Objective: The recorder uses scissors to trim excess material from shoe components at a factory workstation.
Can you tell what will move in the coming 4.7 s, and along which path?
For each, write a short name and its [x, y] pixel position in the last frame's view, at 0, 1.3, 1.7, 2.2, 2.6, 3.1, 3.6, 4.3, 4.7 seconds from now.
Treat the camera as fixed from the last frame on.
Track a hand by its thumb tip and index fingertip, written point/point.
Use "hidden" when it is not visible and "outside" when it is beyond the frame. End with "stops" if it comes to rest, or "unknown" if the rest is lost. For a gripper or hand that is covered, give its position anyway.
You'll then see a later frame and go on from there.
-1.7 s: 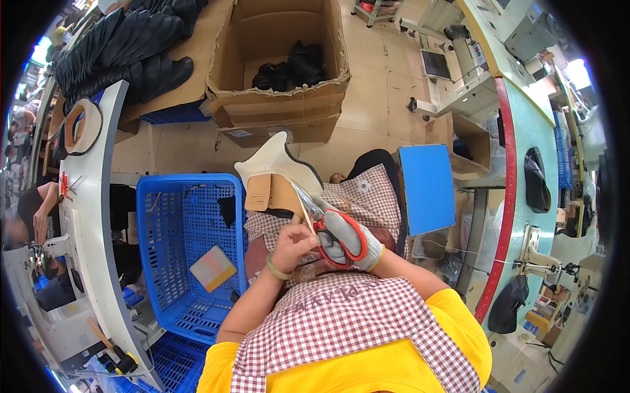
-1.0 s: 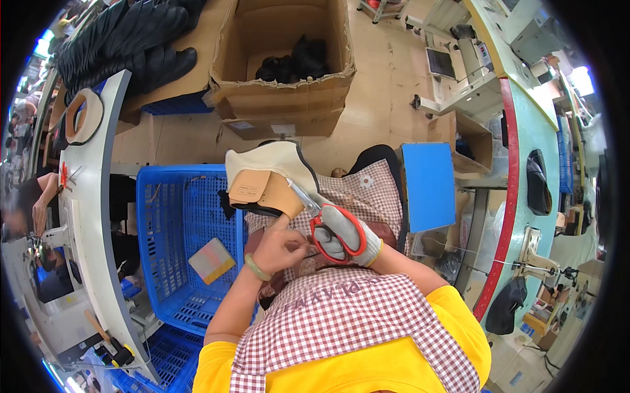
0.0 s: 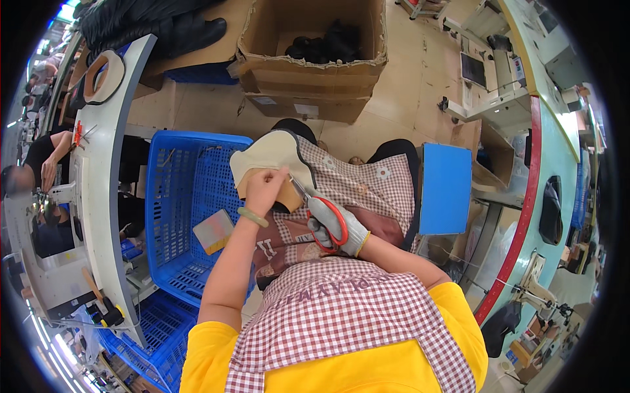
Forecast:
red-handled scissors: [314, 205] [333, 199] [335, 191] [328, 201] [338, 192] [337, 182] [334, 177] [330, 174] [326, 184]
black shoe upper with cream and tan lining: [272, 168] [276, 171] [279, 170] [285, 164] [284, 168] [283, 167] [283, 166] [282, 166] [282, 171]
left hand: [284, 172]/[284, 183] [292, 185]/[289, 186] [295, 184]/[294, 187] [292, 182]/[288, 180] [295, 182]/[293, 185] [299, 185]/[296, 188] [299, 187]/[298, 191] [306, 197]/[302, 199] [261, 193]/[265, 196]
right hand: [314, 205]/[307, 203] [332, 194]/[322, 199] [337, 189]/[324, 184] [333, 199]/[321, 197] [340, 189]/[328, 185] [340, 178]/[329, 180] [337, 170]/[328, 180] [331, 165]/[316, 169] [328, 179]/[315, 180]

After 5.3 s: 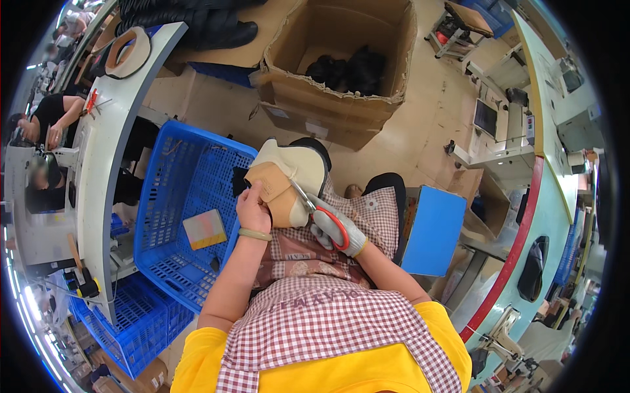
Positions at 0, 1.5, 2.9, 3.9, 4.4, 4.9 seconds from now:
red-handled scissors: [315, 210] [328, 225] [334, 223] [331, 216] [328, 213] [330, 202]
black shoe upper with cream and tan lining: [286, 180] [293, 177] [302, 178] [302, 179] [293, 182] [287, 175]
left hand: [256, 183]/[253, 181] [276, 182]/[274, 163] [288, 186]/[289, 170] [293, 191]/[293, 174] [287, 191]/[287, 178] [282, 173]/[287, 164]
right hand: [317, 215]/[311, 198] [342, 223]/[321, 223] [347, 220]/[332, 234] [345, 212]/[322, 214] [345, 204]/[324, 223] [347, 188]/[325, 208]

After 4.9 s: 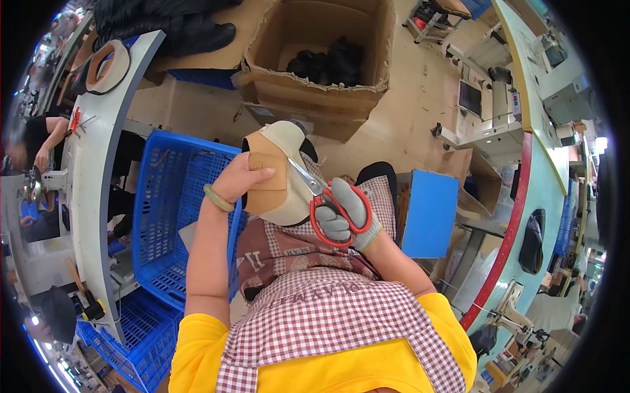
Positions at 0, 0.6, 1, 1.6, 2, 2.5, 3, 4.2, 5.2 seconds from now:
red-handled scissors: [325, 196] [302, 200] [307, 200] [310, 198] [304, 201] [305, 200] [306, 197] [308, 174] [289, 172]
left hand: [274, 171]/[278, 161] [282, 176]/[272, 173] [278, 170]/[271, 171] [269, 170]/[270, 170] [270, 170]/[270, 170] [270, 169]/[271, 168] [270, 169]/[271, 167] [279, 178]/[277, 179] [257, 171]/[261, 172]
right hand: [340, 180]/[321, 201] [302, 195]/[299, 208] [309, 196]/[305, 208] [313, 193]/[307, 208] [311, 191]/[302, 206] [315, 188]/[303, 208] [310, 188]/[303, 204] [310, 163]/[307, 180] [288, 158]/[289, 176]

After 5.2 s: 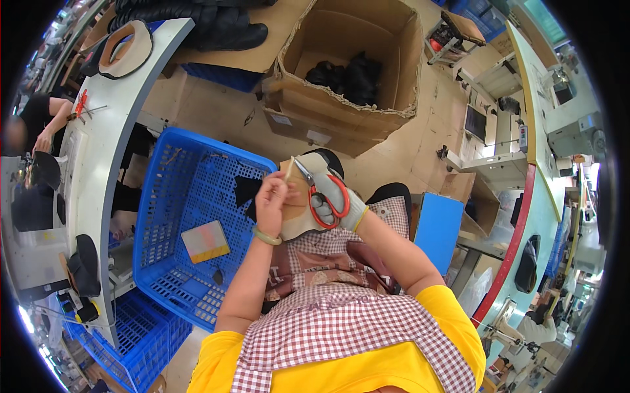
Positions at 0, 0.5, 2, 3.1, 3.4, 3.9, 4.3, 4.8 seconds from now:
red-handled scissors: [317, 189] [312, 187] [322, 217] [374, 185] [388, 183] [386, 181] [369, 185] [334, 219]
black shoe upper with cream and tan lining: [304, 193] [297, 191] [309, 178] [311, 177] [341, 173] [335, 169] [314, 175] [292, 165]
left hand: [284, 184]/[287, 185] [280, 152]/[277, 156] [278, 174]/[262, 148] [253, 166]/[260, 153] [251, 172]/[240, 155] [290, 189]/[305, 174] [299, 188]/[299, 168] [276, 174]/[271, 156]
right hand: [318, 175]/[316, 192] [308, 185]/[302, 185] [319, 233]/[310, 197] [364, 188]/[368, 165] [370, 193]/[372, 160] [369, 186]/[360, 166] [351, 191]/[353, 169] [337, 236]/[325, 195]

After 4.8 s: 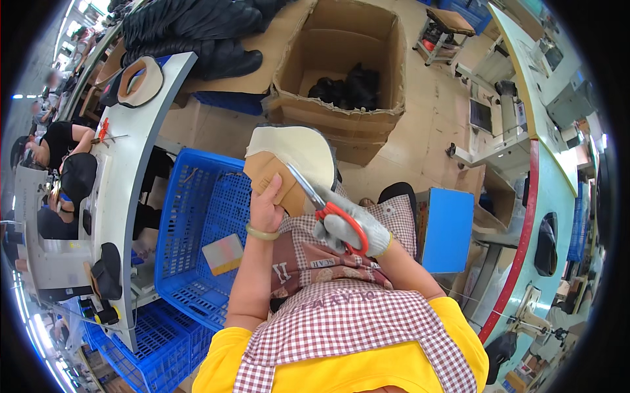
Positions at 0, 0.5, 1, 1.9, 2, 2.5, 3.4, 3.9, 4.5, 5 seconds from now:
red-handled scissors: [325, 208] [335, 210] [338, 211] [340, 216] [341, 216] [342, 216] [342, 217] [333, 221] [349, 215] [382, 176]
black shoe upper with cream and tan lining: [290, 168] [294, 172] [298, 175] [299, 175] [300, 175] [303, 178] [306, 183] [306, 181] [249, 168] [326, 192]
left hand: [276, 177]/[272, 163] [273, 176]/[279, 163] [275, 179]/[282, 166] [277, 179]/[283, 167] [277, 181]/[283, 168] [281, 182]/[286, 168] [289, 189]/[294, 175] [287, 187]/[290, 174] [254, 181]/[252, 167] [326, 208]/[334, 191]
right hand: [327, 222]/[317, 189] [352, 204]/[327, 192] [354, 202]/[326, 197] [355, 209]/[333, 197] [357, 208]/[332, 199] [357, 208]/[333, 197] [356, 211]/[335, 209] [337, 232]/[326, 209] [359, 232]/[338, 203] [379, 182]/[364, 167]

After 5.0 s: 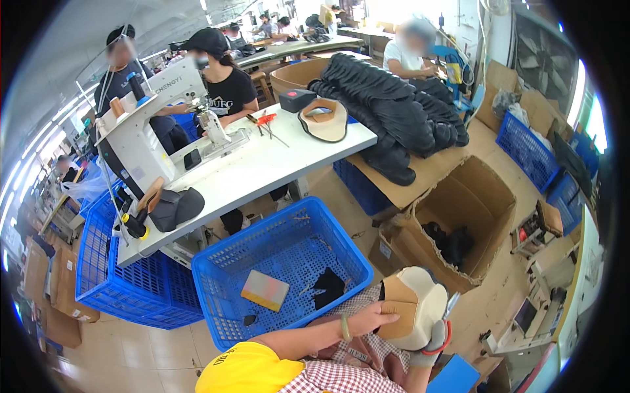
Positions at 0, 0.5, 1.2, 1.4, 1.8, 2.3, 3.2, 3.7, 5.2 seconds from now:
red-handled scissors: [446, 319] hidden hidden hidden [485, 338] [462, 321] [445, 328] [434, 332] [409, 342]
black shoe upper with cream and tan lining: [411, 308] [407, 325] [399, 331] [399, 335] [434, 318] [380, 255] [278, 149] stops
left hand: [399, 318]/[409, 310] [379, 302]/[386, 304] [396, 325]/[413, 319] [397, 337]/[412, 328] [395, 310]/[393, 306] [347, 269]/[349, 263] [275, 160]/[265, 163] outside [225, 221]/[200, 197]

